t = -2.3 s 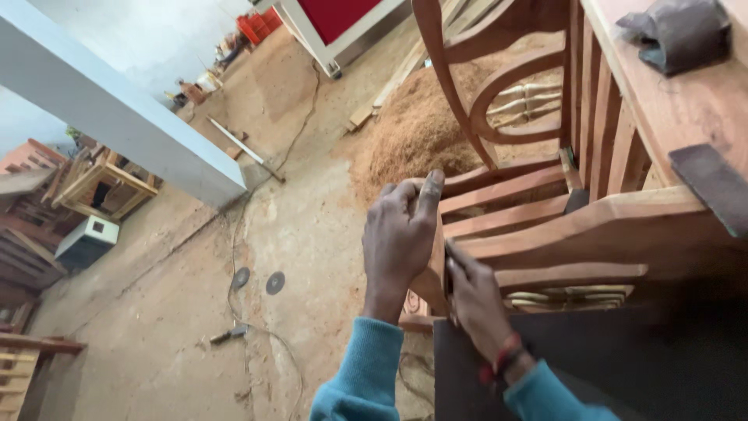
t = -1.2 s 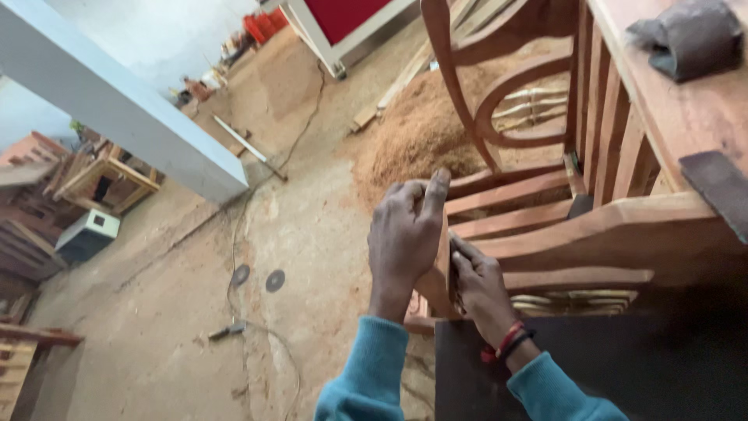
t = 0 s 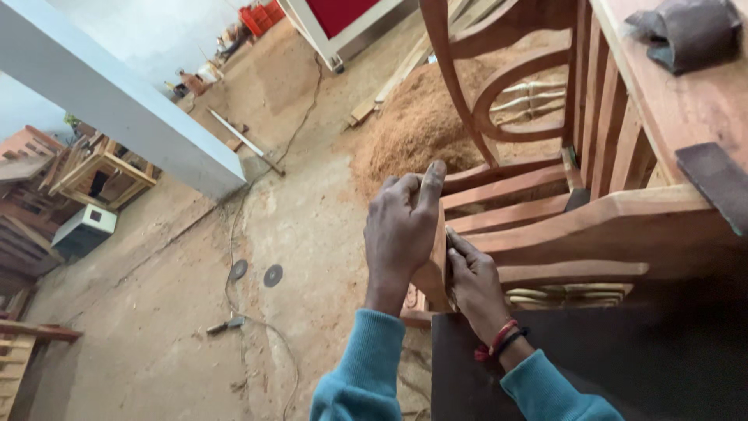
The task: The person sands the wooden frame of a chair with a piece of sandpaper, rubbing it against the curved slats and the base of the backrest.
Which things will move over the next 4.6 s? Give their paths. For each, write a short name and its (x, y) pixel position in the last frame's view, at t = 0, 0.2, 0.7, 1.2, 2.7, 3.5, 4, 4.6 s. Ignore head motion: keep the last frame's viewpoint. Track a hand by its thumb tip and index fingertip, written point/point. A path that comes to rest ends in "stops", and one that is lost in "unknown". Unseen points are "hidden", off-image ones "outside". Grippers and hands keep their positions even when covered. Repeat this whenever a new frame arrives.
left hand: (437, 170)/(432, 189) (439, 162)/(434, 180) (436, 156)/(430, 181) (434, 166)/(430, 187) (431, 161)/(427, 192) (430, 164)/(430, 178) (429, 157)/(424, 167) (432, 154)/(427, 171)

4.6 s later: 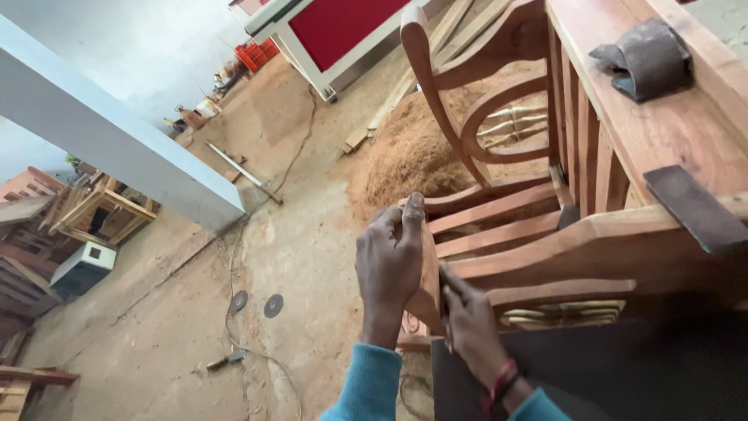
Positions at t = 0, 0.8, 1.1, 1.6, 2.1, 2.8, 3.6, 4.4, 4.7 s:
small folded sandpaper piece: (443, 297) (441, 303) (442, 309) (514, 293) hidden hidden hidden (484, 292) hidden
left hand: (414, 192)/(413, 206) (409, 192)/(409, 215) (409, 192)/(411, 209) (409, 207)/(407, 222) (512, 364)/(488, 313) (487, 318)/(448, 280) (484, 318)/(458, 290) (476, 304)/(481, 302) (417, 250)/(399, 228)
right hand: (443, 285)/(430, 262) (443, 287)/(430, 267) (444, 285)/(435, 263) (515, 297)/(507, 264) (511, 301)/(497, 265) (510, 304)/(496, 270) (513, 303)/(497, 271) (503, 292)/(487, 278) (481, 279)/(494, 279)

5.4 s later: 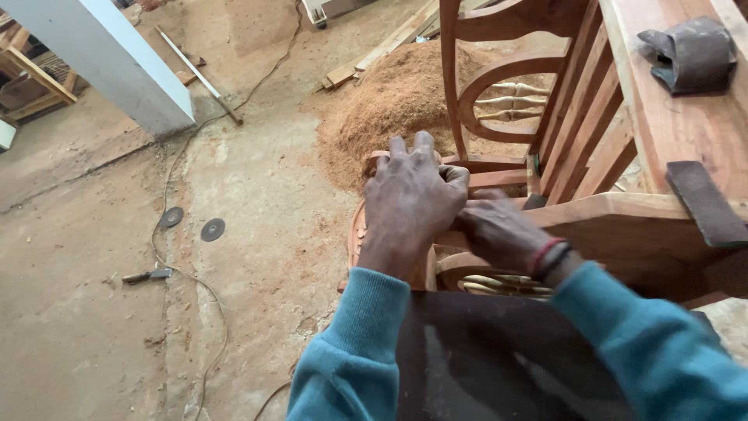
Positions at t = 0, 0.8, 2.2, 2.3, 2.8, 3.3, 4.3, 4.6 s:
small folded sandpaper piece: hidden hidden hidden hidden (428, 243) (431, 241) (421, 231) (456, 235)
left hand: (456, 175)/(422, 150) (457, 173)/(426, 149) (446, 171)/(422, 157) (446, 168)/(423, 155) (444, 177)/(417, 155) (444, 172)/(415, 148) (454, 259)/(433, 213) (520, 240)/(530, 197)
right hand: (465, 228)/(444, 217) (460, 235)/(440, 210) (498, 281)/(475, 235) (489, 259)/(476, 220) (439, 250)/(432, 224) (439, 261)/(434, 227) (651, 236)/(639, 192) (742, 224)/(732, 168)

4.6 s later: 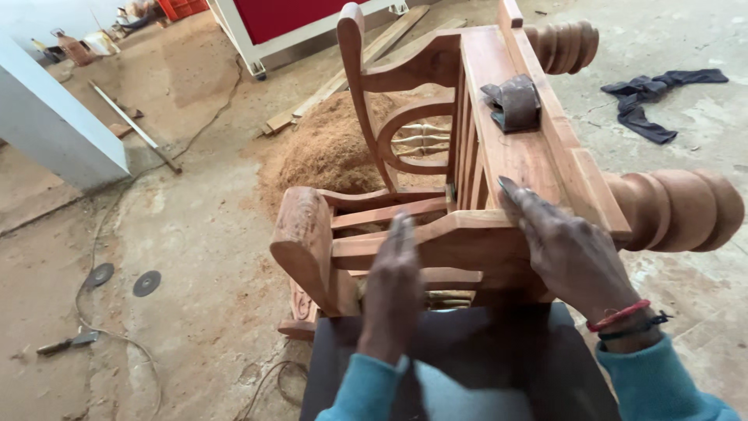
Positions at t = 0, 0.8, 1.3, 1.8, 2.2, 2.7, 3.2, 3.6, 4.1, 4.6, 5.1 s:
small folded sandpaper piece: (356, 252) (434, 246) (393, 248) hidden hidden hidden hidden (438, 221) (441, 219) (439, 217) (429, 221)
long flat sandpaper strip: (498, 203) (498, 203) (498, 203) (506, 196) (520, 193) (521, 192) (521, 190) (525, 203) (523, 206) stops
left hand: (401, 251)/(404, 216) (444, 279)/(435, 230) (402, 273)/(386, 241) (408, 265)/(395, 229) (394, 267)/(381, 232) (429, 268)/(414, 224) (417, 281)/(411, 236) (433, 230)/(447, 205) (441, 235)/(441, 214) (432, 229)/(444, 206) (421, 237)/(439, 207)
right hand: (525, 221)/(514, 184) (441, 280)/(428, 247) (431, 212)/(433, 204) (425, 238)/(430, 218) (434, 238)/(435, 220) (467, 236)/(462, 219) (451, 230)/(455, 223) (525, 187)/(531, 180) (523, 182)/(527, 182) (527, 179)/(532, 179) (527, 189)/(532, 183)

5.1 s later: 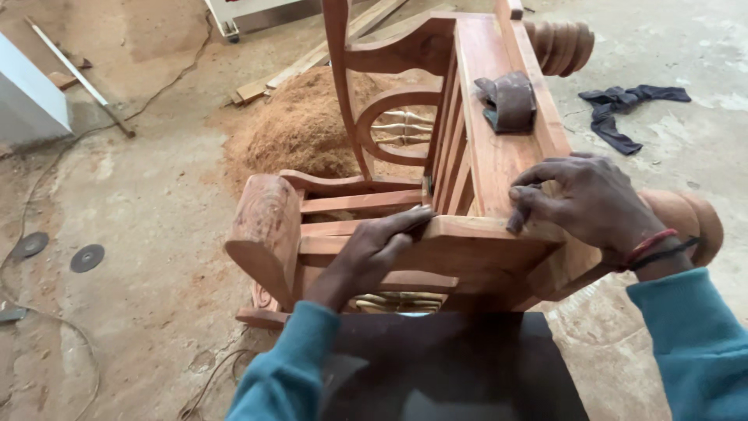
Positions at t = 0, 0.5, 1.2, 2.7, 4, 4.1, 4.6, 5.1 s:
small folded sandpaper piece: (421, 220) (443, 219) (448, 216) hidden hidden hidden hidden hidden
left hand: (410, 236)/(433, 205) (424, 229)/(443, 205) (430, 226)/(446, 204) (483, 224)/(475, 226) (501, 250)/(495, 243) (505, 242)/(500, 236) (510, 221)/(484, 229) (490, 255)/(486, 241)

